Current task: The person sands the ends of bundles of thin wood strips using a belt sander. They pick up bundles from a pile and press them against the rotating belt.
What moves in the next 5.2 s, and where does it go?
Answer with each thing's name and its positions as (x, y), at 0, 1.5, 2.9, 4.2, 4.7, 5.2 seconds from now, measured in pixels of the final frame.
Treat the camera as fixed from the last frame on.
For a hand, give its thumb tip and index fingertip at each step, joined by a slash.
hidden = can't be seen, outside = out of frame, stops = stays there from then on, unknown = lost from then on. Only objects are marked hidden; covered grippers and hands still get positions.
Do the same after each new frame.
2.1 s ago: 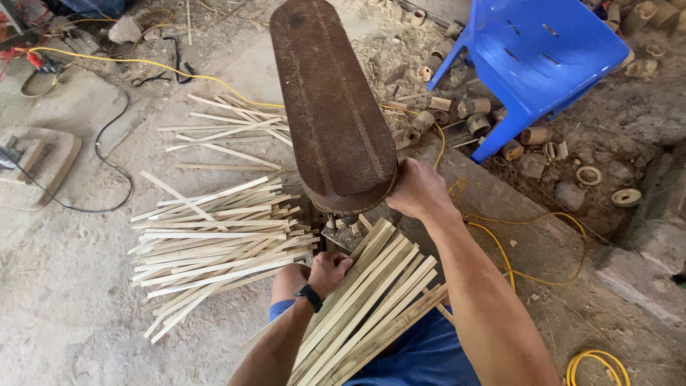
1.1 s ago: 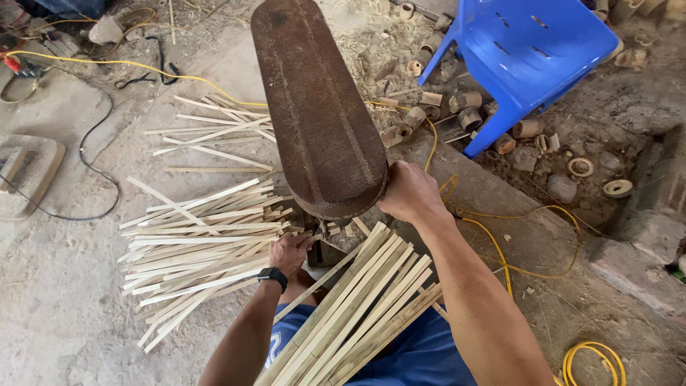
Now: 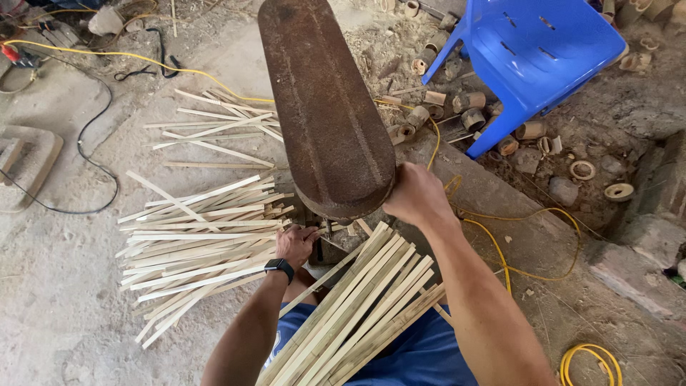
drill press feed handle: (397, 178) (392, 198) (390, 185) (394, 174) stops
thin bamboo strip: hidden hidden hidden (330, 245) (322, 235) (323, 232)
left hand: (318, 233)/(316, 230) (319, 233)/(316, 230) (318, 232)/(317, 231) (321, 254)/(324, 248) (322, 240)/(318, 234) (323, 236)/(320, 232)
right hand: (381, 195)/(388, 194) (391, 198)/(384, 187) (392, 201)/(393, 203) (382, 193)/(389, 187) (368, 195)/(384, 181) (368, 193)/(383, 180)

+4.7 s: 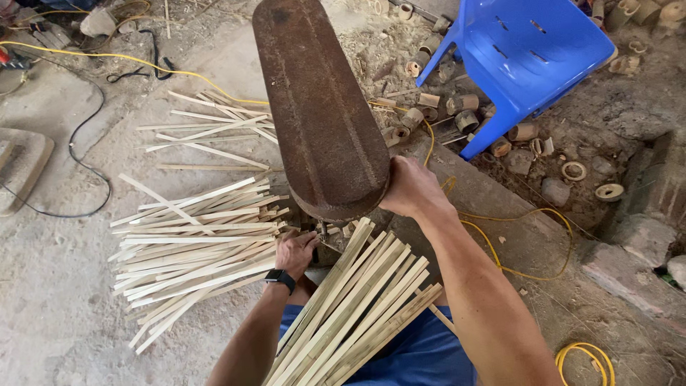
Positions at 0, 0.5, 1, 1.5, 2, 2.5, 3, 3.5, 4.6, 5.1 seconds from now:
drill press feed handle: (391, 172) (392, 171) (394, 180) (395, 173) (393, 192) (395, 196) (395, 201) (394, 205) (393, 207) (394, 168)
right hand: (364, 195)/(380, 181) (364, 193)/(378, 180) (396, 197)/(391, 184) (386, 187)/(390, 184) (392, 198)/(388, 175) (391, 197)/(388, 182) (387, 199)/(383, 180) (389, 202)/(383, 187) (384, 200)/(383, 197) (385, 182)/(383, 171)

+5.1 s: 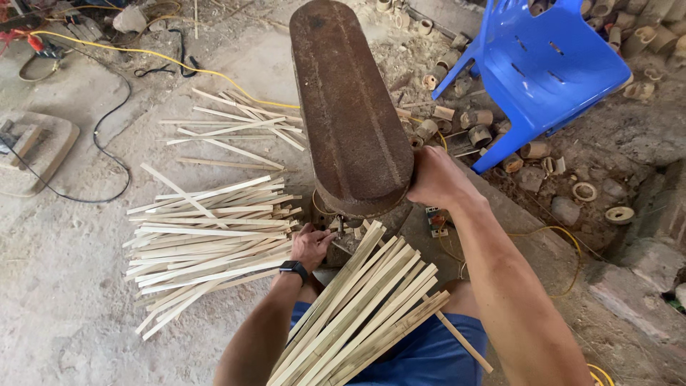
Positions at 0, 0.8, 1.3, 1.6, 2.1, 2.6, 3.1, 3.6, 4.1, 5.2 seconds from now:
drill press feed handle: (414, 172) (412, 176) (412, 175) (412, 178) (415, 179) (413, 198) (413, 202) (412, 204) (407, 209) (398, 197)
thin bamboo strip: hidden (364, 248) (327, 245) (330, 234) (332, 230) (333, 229) (333, 226) (333, 227) hidden hidden
left hand: (331, 236)/(328, 232) (361, 257)/(361, 252) (326, 245)/(327, 240) (330, 235)/(328, 230) (331, 234)/(331, 229) (331, 234)/(330, 231) (331, 234)/(331, 230) (331, 233)/(331, 229) (329, 235)/(328, 232) (337, 238)/(333, 230)
right hand: (404, 185)/(402, 174) (405, 187)/(403, 174) (405, 189)/(397, 171) (403, 187)/(399, 173) (404, 191)/(404, 176) (410, 202)/(407, 180) (406, 200)/(405, 191) (404, 203)/(402, 191) (400, 205)/(399, 201) (402, 209)/(400, 200)

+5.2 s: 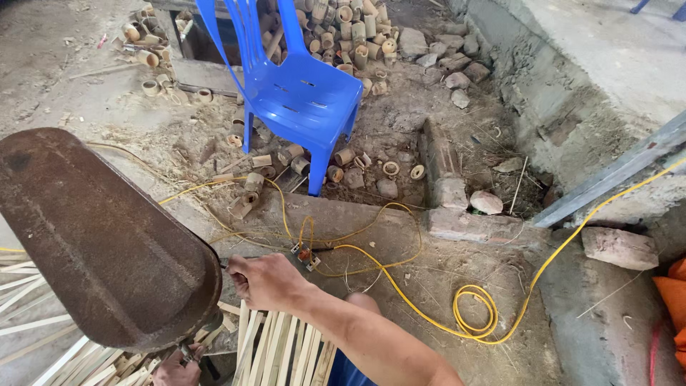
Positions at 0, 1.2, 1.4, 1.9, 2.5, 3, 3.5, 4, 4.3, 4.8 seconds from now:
drill press feed handle: (232, 271) (228, 248) (228, 250) (229, 255) (233, 255) (246, 268) (247, 272) stops
thin bamboo strip: hidden hidden (237, 339) (193, 352) (192, 344) (192, 340) stops
left hand: (205, 341)/(196, 336) (177, 361)/(170, 344) (247, 354)/(236, 345) (192, 354)/(190, 350) (194, 349)/(189, 342) stops
right hand: (242, 280)/(235, 274) (221, 271)/(217, 258) (227, 265)/(222, 255) (229, 268)/(219, 256) (232, 270)/(222, 257) (245, 272)/(222, 250) (243, 276)/(224, 257) (244, 276)/(236, 269) stops

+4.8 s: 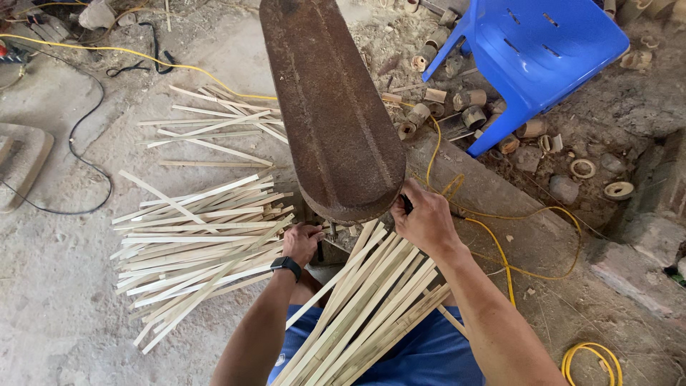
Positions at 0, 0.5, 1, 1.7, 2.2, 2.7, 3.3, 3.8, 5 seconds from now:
drill press feed handle: (406, 203) (404, 208) (406, 183) (402, 179) (405, 179) (405, 183) (407, 195) (405, 199) (405, 204)
thin bamboo strip: hidden hidden hidden (254, 358) (324, 234) (326, 226) stops
left hand: (323, 235)/(321, 228) (323, 234)/(320, 229) (323, 234)/(320, 229) (358, 255)/(357, 254) (322, 235)/(323, 231) stops
right hand: (397, 199)/(397, 193) (394, 201)/(392, 189) (405, 196)/(404, 184) (393, 188)/(390, 169) (400, 192)/(397, 177) (396, 192)/(395, 168) (401, 199)/(396, 171) (398, 201)/(392, 177) (395, 199)/(392, 184)

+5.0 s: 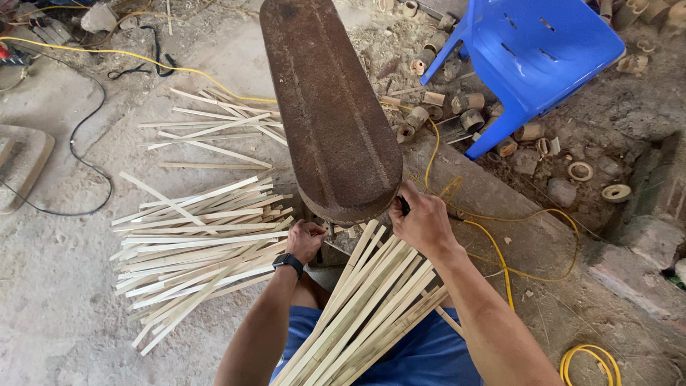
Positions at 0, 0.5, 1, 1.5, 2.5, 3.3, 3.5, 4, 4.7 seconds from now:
drill press feed handle: (403, 205) (401, 210) (404, 176) (404, 175) (400, 184) (402, 197) (401, 199) stops
left hand: (326, 235)/(323, 233) (326, 235)/(323, 234) (326, 236)/(323, 233) (350, 253)/(348, 254) (313, 241)/(312, 235) (316, 237)/(315, 235) (319, 236)/(316, 234) (323, 232)/(317, 233) (323, 232)/(317, 234)
right hand: (394, 200)/(390, 185) (394, 204)/(394, 197) (398, 191)/(397, 185) (397, 188)/(395, 178) (393, 194)/(389, 162) (398, 199)/(394, 173) (397, 200)/(392, 175) (393, 197)/(388, 182) (391, 199)/(391, 189)

